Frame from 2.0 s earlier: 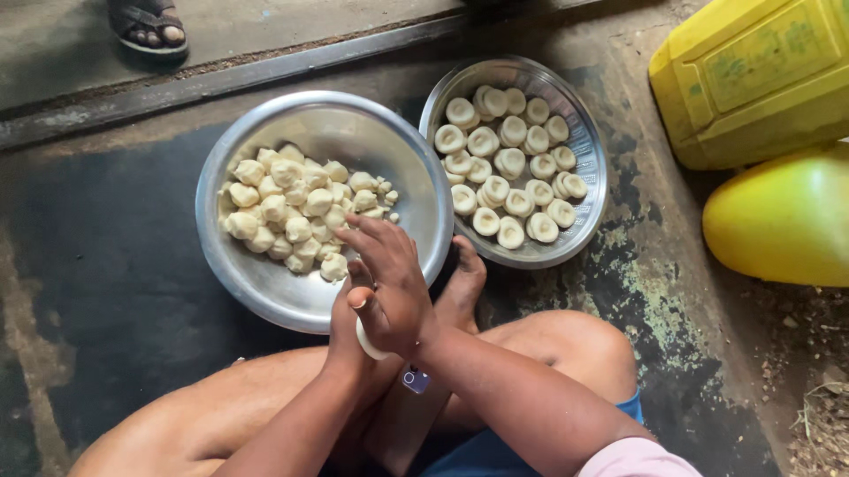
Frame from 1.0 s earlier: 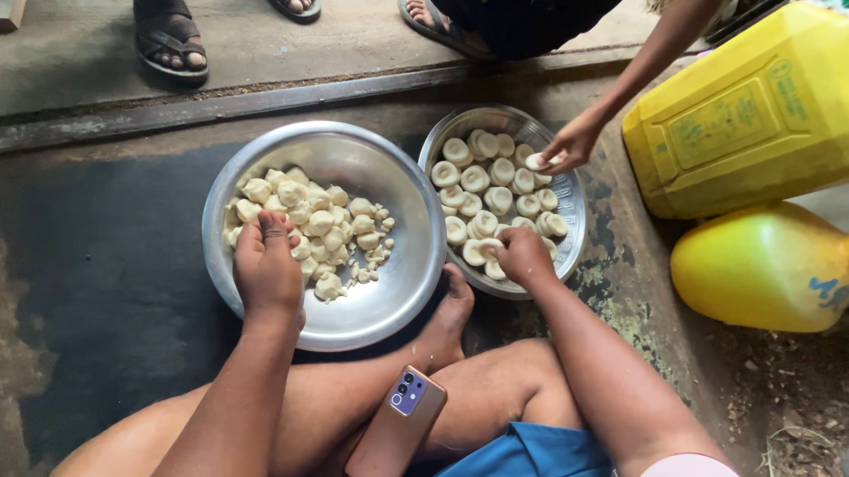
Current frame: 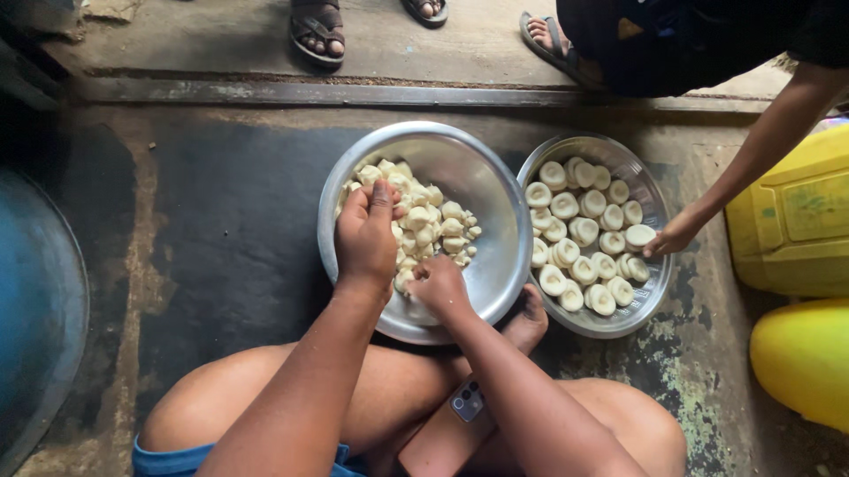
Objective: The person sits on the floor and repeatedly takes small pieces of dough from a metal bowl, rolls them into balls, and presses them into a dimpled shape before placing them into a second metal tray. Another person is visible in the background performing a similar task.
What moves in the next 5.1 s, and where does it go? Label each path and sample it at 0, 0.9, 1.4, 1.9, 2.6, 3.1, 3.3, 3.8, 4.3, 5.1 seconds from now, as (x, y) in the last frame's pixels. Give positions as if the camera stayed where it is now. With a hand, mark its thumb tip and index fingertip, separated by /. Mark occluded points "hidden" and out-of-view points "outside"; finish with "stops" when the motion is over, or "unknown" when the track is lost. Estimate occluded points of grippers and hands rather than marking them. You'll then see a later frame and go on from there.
pale dough piece: hidden (490, 290) (512, 285) (471, 307) (479, 300) (469, 310) (462, 318) (473, 319) (460, 322) (456, 257)
left hand: (380, 182)/(399, 191) (481, 284)/(460, 319) (447, 288)/(446, 284) (454, 275)/(488, 274) (464, 270)/(451, 218) (480, 286)/(445, 230) (455, 271)/(436, 225) (461, 281)/(441, 230) (492, 303)/(455, 230) (415, 243)/(461, 254)
right hand: (409, 284)/(418, 279) (478, 310)/(476, 277) (503, 269)/(502, 272) (499, 274)/(487, 211) (516, 291)/(482, 231) (500, 264)/(472, 234) (508, 295)/(471, 249) (514, 262)/(471, 219) (502, 297)/(452, 249) (459, 292)/(475, 253)

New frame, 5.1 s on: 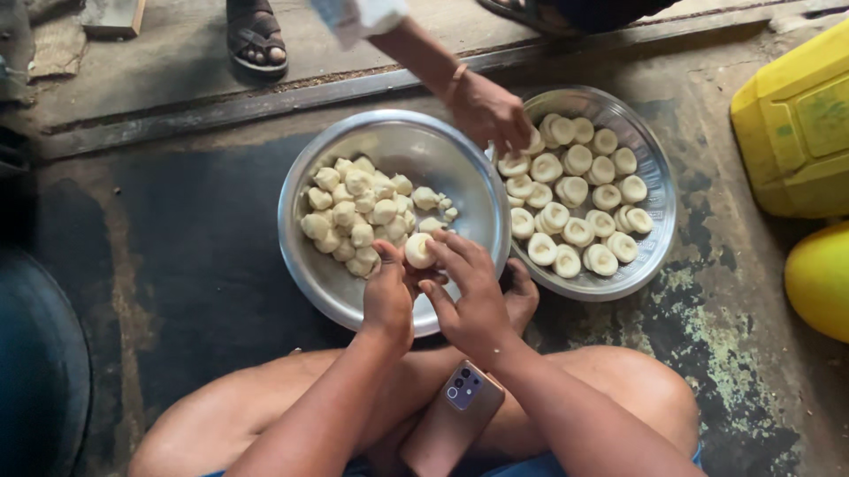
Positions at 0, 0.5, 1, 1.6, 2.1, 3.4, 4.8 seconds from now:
pale dough piece: (421, 250) (401, 287) (428, 336) (407, 305) (512, 234) hidden hidden
pale dough piece: hidden hidden hidden hidden (314, 224) hidden (435, 307)
left hand: (375, 244)/(432, 245) (345, 245)/(383, 227) (404, 259)/(458, 247) (400, 238)/(424, 226) (334, 217)/(309, 205) (442, 250)/(464, 242) (428, 288)/(394, 214)
right hand: (428, 287)/(436, 245) (394, 334)/(395, 288) (421, 296)/(418, 249) (468, 267)/(437, 229) (516, 248)/(523, 228) (437, 266)/(433, 199) (473, 280)/(439, 219)

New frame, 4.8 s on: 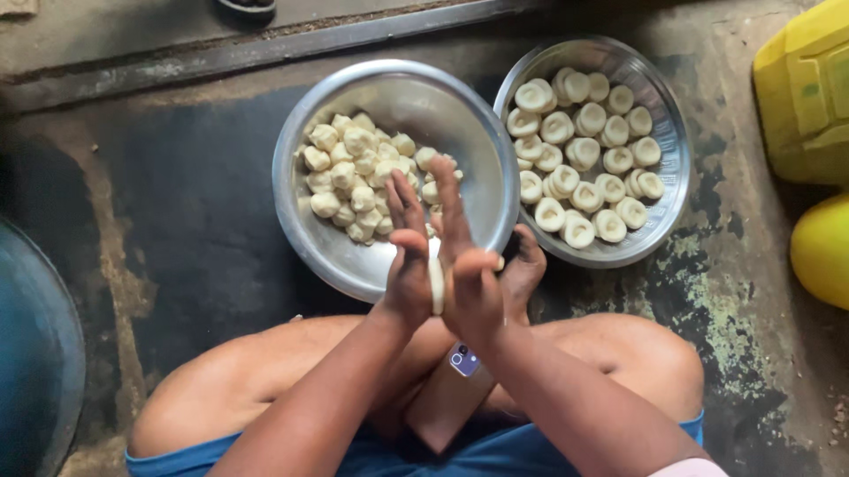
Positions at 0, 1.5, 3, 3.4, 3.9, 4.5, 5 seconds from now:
pale dough piece: (436, 285) (453, 273) (435, 312) (449, 320) (398, 268) (590, 197) (574, 200)
left hand: (431, 265)/(391, 183) (414, 240)/(410, 186) (390, 234)/(450, 224) (409, 241)/(439, 230) (371, 187)/(358, 180) (319, 211)/(309, 203) (327, 208)/(317, 193)
right hand: (480, 257)/(441, 189) (471, 229)/(445, 171) (409, 267)/(406, 243) (423, 273)/(420, 209) (397, 271)/(397, 259) (571, 191)/(581, 183) (569, 186)/(585, 177)

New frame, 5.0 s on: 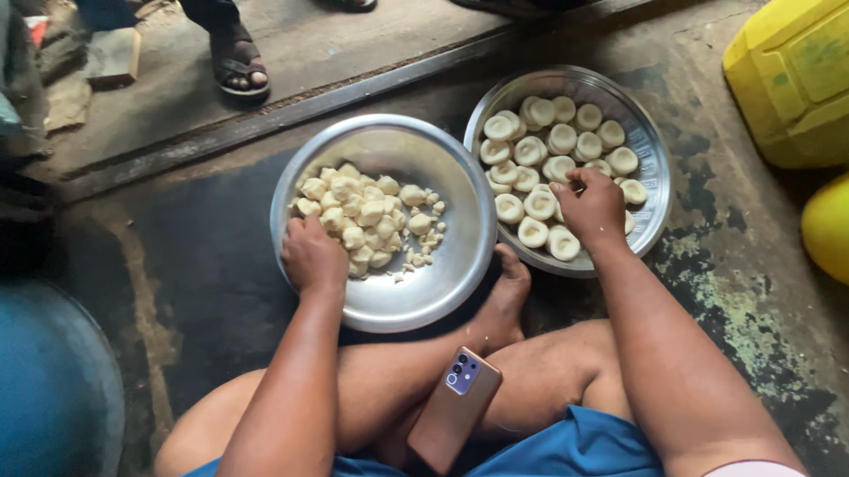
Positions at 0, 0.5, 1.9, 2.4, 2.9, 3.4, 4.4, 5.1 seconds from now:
pale dough piece: hidden hidden (422, 290) (421, 306) (440, 299) (423, 295) (447, 262) (386, 270)
left hand: (328, 234)/(318, 222) (350, 230)/(344, 209) (408, 275)/(396, 208) (381, 265)/(383, 207) (415, 268)/(399, 211) (430, 262)/(394, 200) (404, 240)/(461, 249) (330, 230)/(376, 216)
right hand: (553, 187)/(569, 176) (545, 190)/(560, 180) (436, 261)/(427, 195) (439, 302)/(415, 227) (480, 251)/(440, 181) (444, 254)/(418, 211) (492, 203)/(472, 157) (378, 316)/(377, 272)

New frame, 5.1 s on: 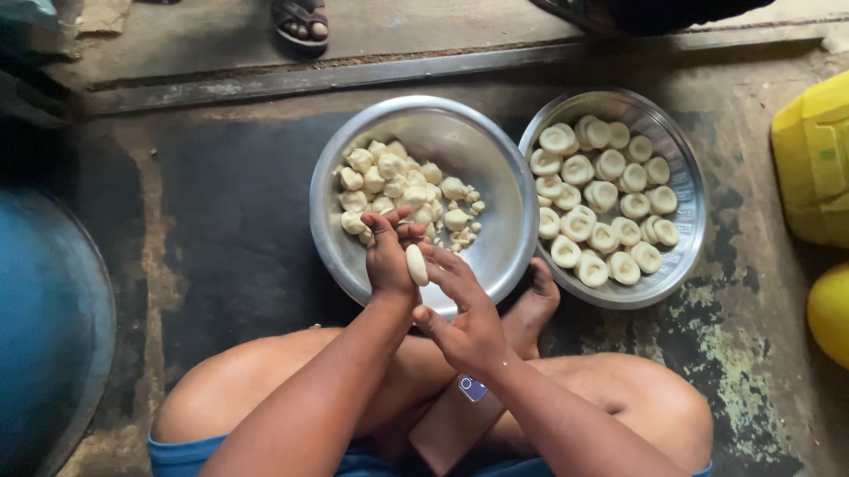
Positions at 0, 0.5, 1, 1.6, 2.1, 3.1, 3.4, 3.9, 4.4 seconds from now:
pale dough piece: (417, 265) (446, 325) (428, 286) (611, 219) (604, 232) stops
pale dough piece: hidden hidden hidden hidden hidden (465, 257) (480, 263) (499, 252) (478, 275)
left hand: (366, 216)/(409, 211) (444, 261)/(476, 244) (421, 228)/(446, 226) (356, 217)/(349, 210) (335, 218)/(331, 217) (455, 235)/(451, 250) (472, 249)/(464, 279) (459, 252)/(462, 245) (442, 259)/(493, 223)
right hand: (413, 310)/(416, 266) (441, 293)/(433, 236) (464, 245)/(437, 241) (611, 229)/(621, 222) (623, 228)/(635, 218) (453, 273)/(456, 237) (464, 278)/(463, 248) (500, 227)/(491, 240) (490, 238)/(471, 210)

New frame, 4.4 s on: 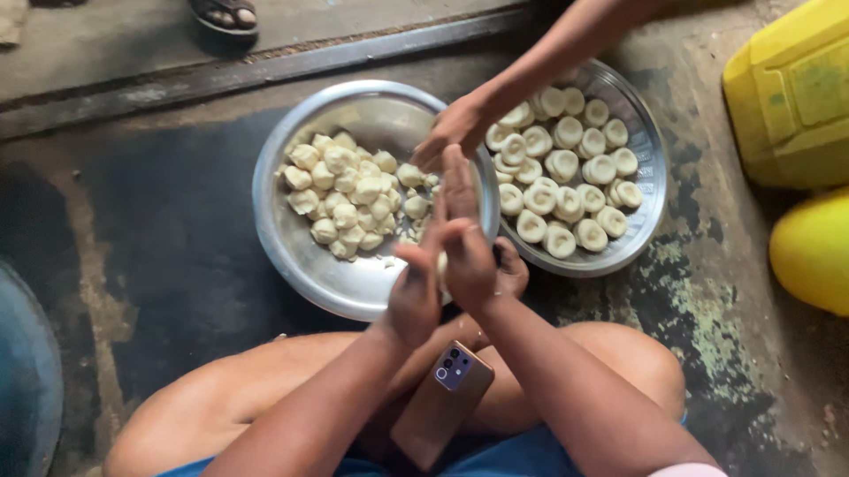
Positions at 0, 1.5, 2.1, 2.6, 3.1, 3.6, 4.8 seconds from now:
pale dough piece: (442, 265) (451, 294) (441, 299) (454, 265) (422, 227) (411, 293) (429, 253)
left hand: (399, 253)/(454, 209) (425, 260)/(409, 195) (446, 272)/(392, 202) (411, 235)/(459, 227) (363, 222)/(403, 201) (369, 222)/(428, 217) (364, 203)/(341, 196)
right hand: (451, 225)/(431, 196) (502, 241)/(466, 197) (483, 268)/(437, 207) (538, 224)/(508, 158) (425, 249)/(428, 214) (435, 301)/(417, 282) (446, 268)/(450, 247)

